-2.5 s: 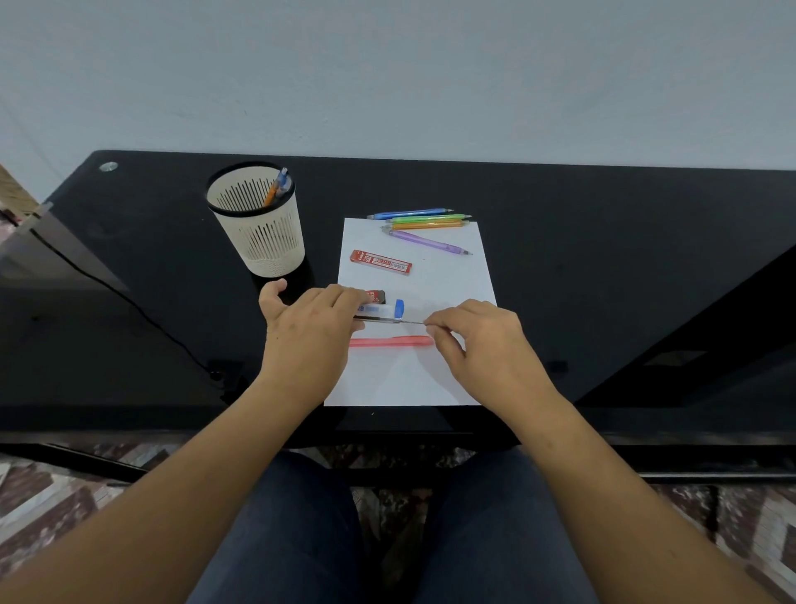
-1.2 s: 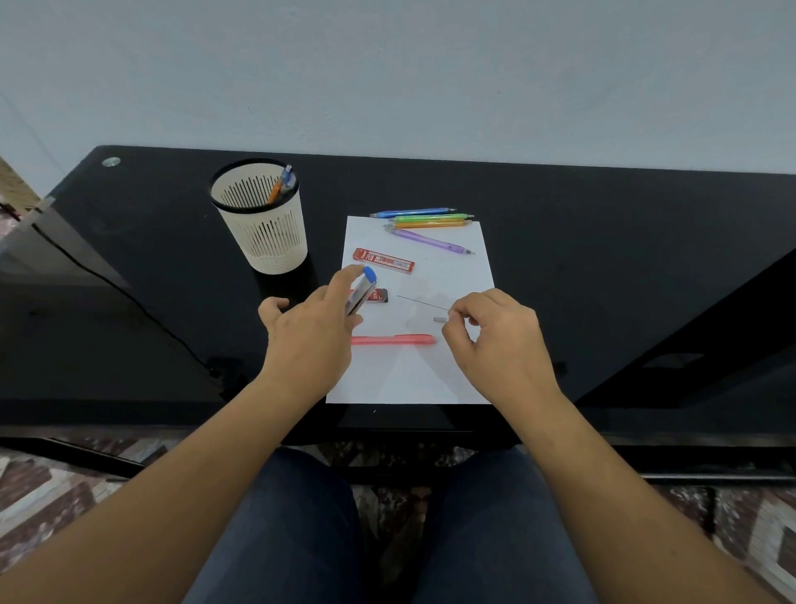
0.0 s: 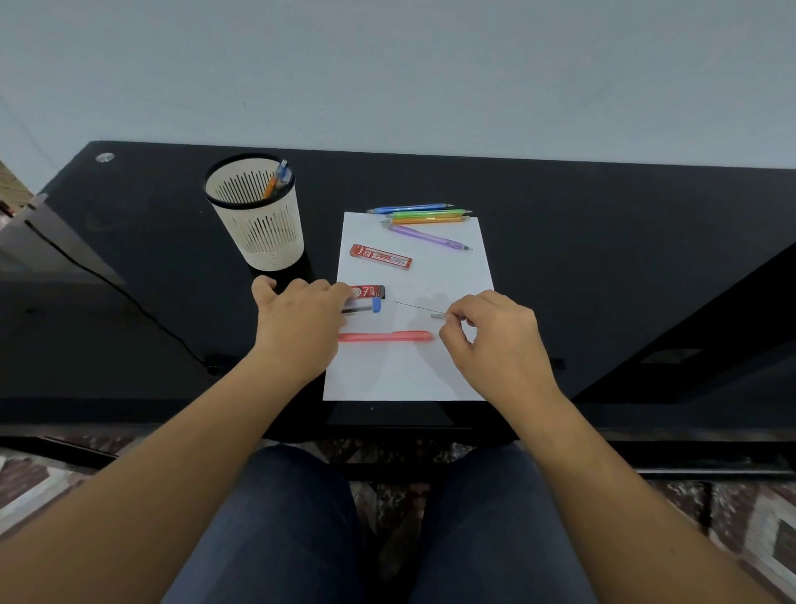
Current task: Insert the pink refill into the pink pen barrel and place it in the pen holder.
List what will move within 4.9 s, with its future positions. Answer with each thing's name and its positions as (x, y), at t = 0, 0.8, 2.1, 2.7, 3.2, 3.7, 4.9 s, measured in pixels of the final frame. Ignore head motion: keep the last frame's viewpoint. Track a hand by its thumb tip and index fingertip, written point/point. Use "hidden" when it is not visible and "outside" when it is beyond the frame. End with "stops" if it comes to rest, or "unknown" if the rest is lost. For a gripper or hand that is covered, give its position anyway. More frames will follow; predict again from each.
pink mechanical pencil: (383, 336) (383, 336) (380, 321) (383, 324) (378, 318) (358, 287) (373, 314)
thin pencil lead: (422, 308) (415, 320) (429, 320) (429, 326) (421, 312) hidden hidden
left hand: (333, 309)/(346, 283) (392, 310)/(394, 313) (362, 316)/(366, 315) (365, 323)/(368, 321) (363, 312)/(365, 312) (348, 289)/(347, 282) (354, 319)/(357, 308)
right hand: (450, 314)/(446, 320) (434, 332)/(436, 303) (454, 323)/(452, 324) (448, 327)/(446, 328) (443, 338)/(454, 288) (452, 331)/(454, 308) (451, 316)/(446, 316)

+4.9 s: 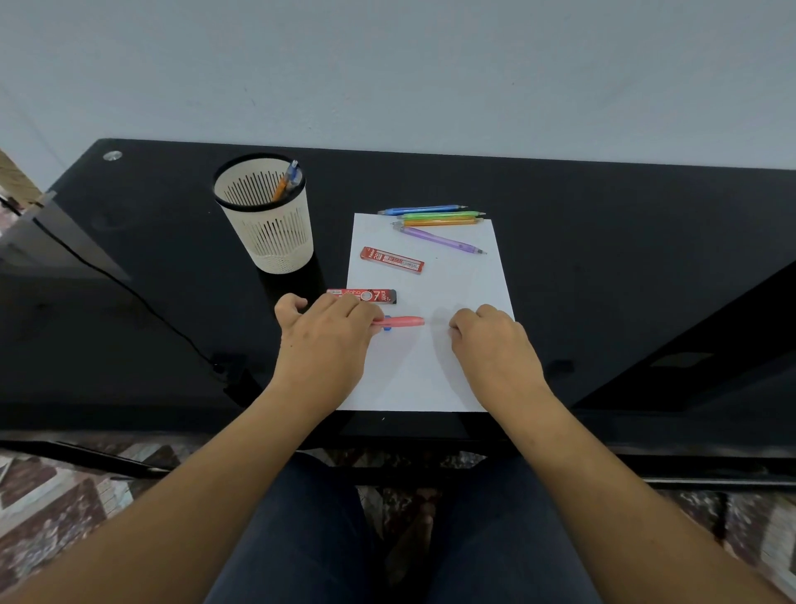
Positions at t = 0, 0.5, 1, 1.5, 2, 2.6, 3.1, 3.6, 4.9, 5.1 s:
pink mechanical pencil: (386, 321) (388, 326) (392, 328) (397, 333) (398, 336) (404, 339) (435, 310) (456, 288) (481, 259) (475, 259)
small gray pencil cap: hidden (460, 338) (440, 329) (440, 334) (441, 339) (446, 337) hidden hidden (503, 190) (503, 188)
left hand: (365, 325)/(368, 314) (367, 333)/(372, 321) (371, 334)/(378, 323) (373, 335)/(382, 329) (375, 335)/(383, 330) (381, 338)/(385, 335) (367, 340)/(359, 299) (352, 340)/(353, 315) stops
right hand: (465, 323)/(460, 322) (471, 330)/(463, 332) (445, 323)/(445, 318) (440, 329)/(440, 322) (442, 337)/(443, 324) (442, 339)/(440, 309) (476, 303)/(470, 291) (485, 280)/(482, 267) (485, 195)/(504, 180) (486, 187)/(504, 177)

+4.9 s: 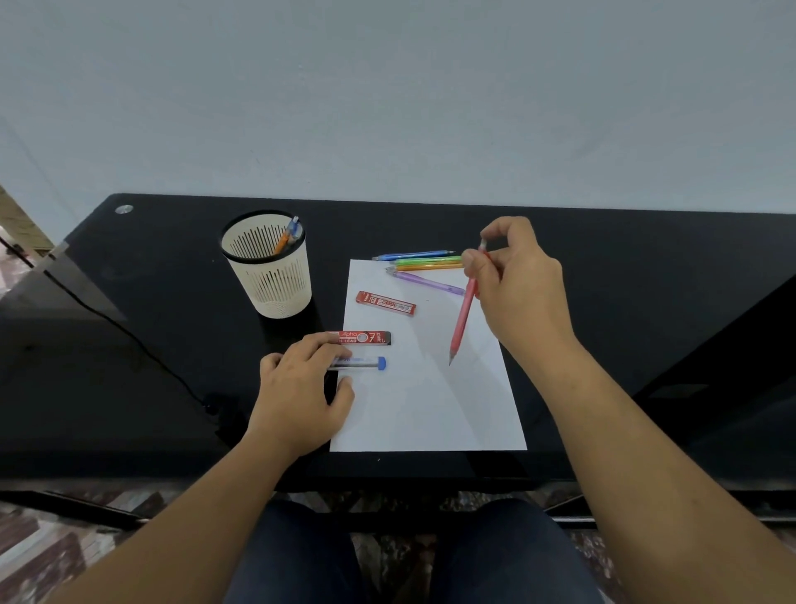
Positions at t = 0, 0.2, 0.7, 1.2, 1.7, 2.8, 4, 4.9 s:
pink mechanical pencil: (466, 304) (461, 304) (460, 301) (461, 303) (462, 307) (464, 324) (401, 261) (272, 251)
small gray pencil cap: (483, 244) (482, 242) (484, 237) (485, 238) (486, 247) (495, 262) hidden hidden
left hand: (348, 380)/(348, 357) (347, 381)/(349, 358) (348, 381)/(350, 357) (347, 381)/(349, 357) (348, 381)/(350, 358) (410, 388)/(396, 359) (312, 351)/(306, 327) (209, 300)/(199, 279)
right hand: (467, 247)/(483, 235) (468, 241)/(483, 232) (465, 237)/(479, 225) (467, 239)/(483, 225) (470, 247)/(486, 235) (477, 267)/(492, 257) (411, 232)/(417, 213) (283, 223)/(278, 216)

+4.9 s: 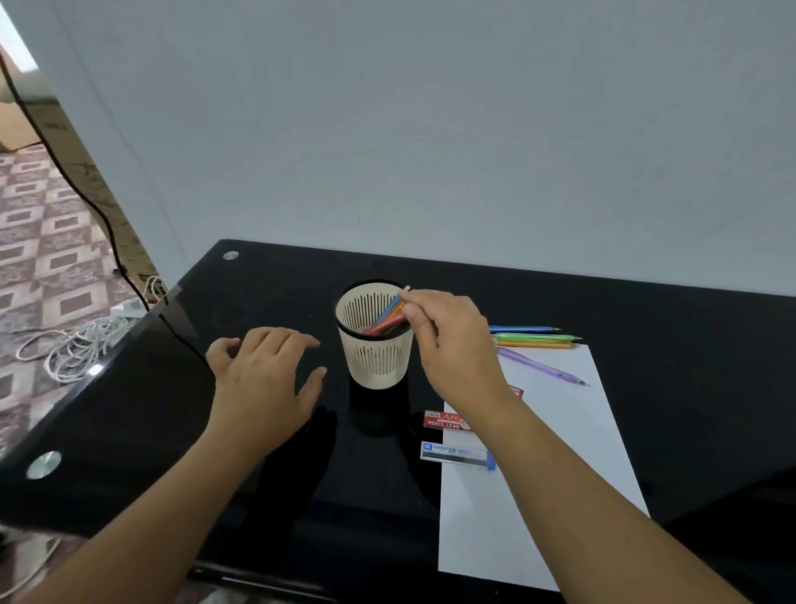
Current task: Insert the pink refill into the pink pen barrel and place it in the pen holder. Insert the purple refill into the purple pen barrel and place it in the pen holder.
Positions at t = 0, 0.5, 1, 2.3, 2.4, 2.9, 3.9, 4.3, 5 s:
pink mechanical pencil: (387, 325) (402, 318) hidden hidden hidden hidden hidden hidden hidden
purple mechanical pencil: (537, 365) (537, 365) (537, 365) (557, 394) (554, 409) (553, 492) (572, 480) (571, 489) (544, 513)
small clear pencil cap: hidden hidden hidden hidden hidden hidden (525, 449) (530, 446) (544, 448)
left hand: (319, 370)/(311, 346) (405, 400)/(400, 383) (494, 395)/(488, 367) (496, 396)/(491, 369) (498, 408)/(495, 381) (496, 491)/(504, 479) (469, 486)/(466, 463) stops
right hand: (409, 304)/(399, 292) (524, 357)/(519, 344) (583, 385)/(575, 370) (579, 394)/(568, 386) (584, 411)/(573, 403) (589, 492)/(571, 479) (603, 494)/(591, 480) (611, 493)/(592, 470) (577, 502)/(573, 473)

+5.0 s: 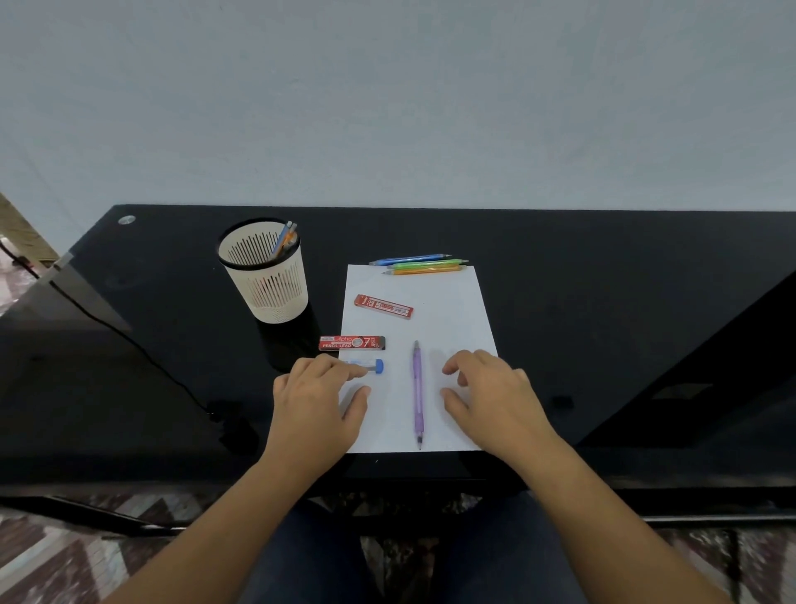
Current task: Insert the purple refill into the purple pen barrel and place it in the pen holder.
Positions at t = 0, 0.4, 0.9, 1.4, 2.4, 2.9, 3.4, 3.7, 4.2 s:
purple mechanical pencil: (418, 394) (418, 394) (406, 380) (410, 381) (399, 374) stops
small clear pencil cap: (417, 345) hidden hidden hidden (447, 371) stops
left hand: (360, 391)/(359, 373) (355, 390)/(355, 372) (383, 386)/(381, 373) (374, 382)/(377, 375) (363, 379)/(367, 366) stops
right hand: (442, 382)/(442, 362) (417, 361)/(391, 349) (447, 365)/(433, 366) (450, 389)/(443, 376) (471, 379)/(456, 367) (469, 380)/(461, 370) (468, 384)/(453, 361) (466, 383)/(457, 373) (461, 383)/(451, 363)

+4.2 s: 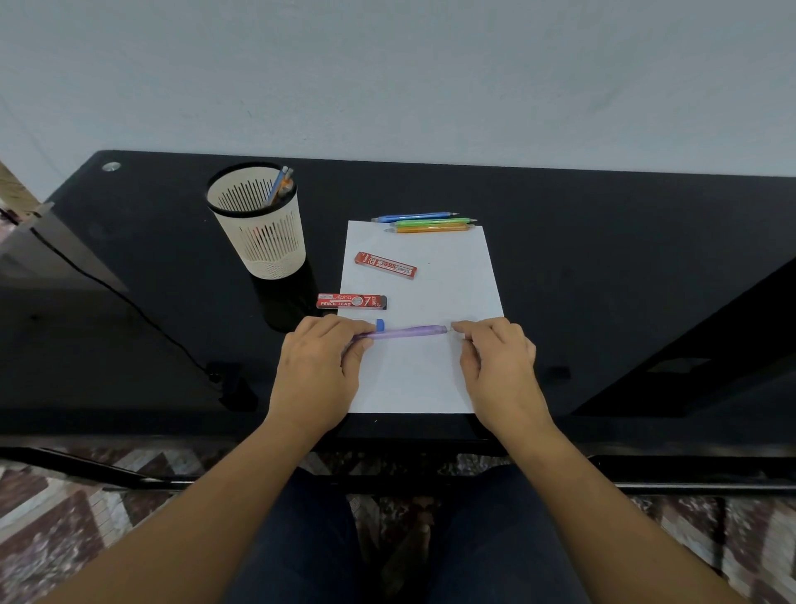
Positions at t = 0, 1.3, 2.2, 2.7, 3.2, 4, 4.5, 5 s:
clear lead case with blue cap: (376, 325) (376, 325) (376, 325) (376, 325) (376, 325) (388, 330) (396, 345) (405, 353)
purple mechanical pencil: (398, 333) (398, 333) (399, 335) (385, 355) (399, 361) stops
small clear pencil cap: (453, 329) (455, 345) hidden hidden (456, 344) hidden hidden hidden
left hand: (362, 340)/(365, 325) (360, 339)/(362, 323) (363, 339)/(367, 327) (358, 354)/(361, 341) (341, 316)/(340, 295) (374, 337)/(371, 321) (386, 344)/(381, 331) (386, 344)/(383, 333)
right hand: (466, 346)/(455, 325) (460, 354)/(460, 351) (434, 343)/(434, 324) (426, 354)/(424, 350) (468, 341)/(457, 331) (437, 347)/(440, 331) (439, 344)/(436, 335) (444, 346)/(440, 335)

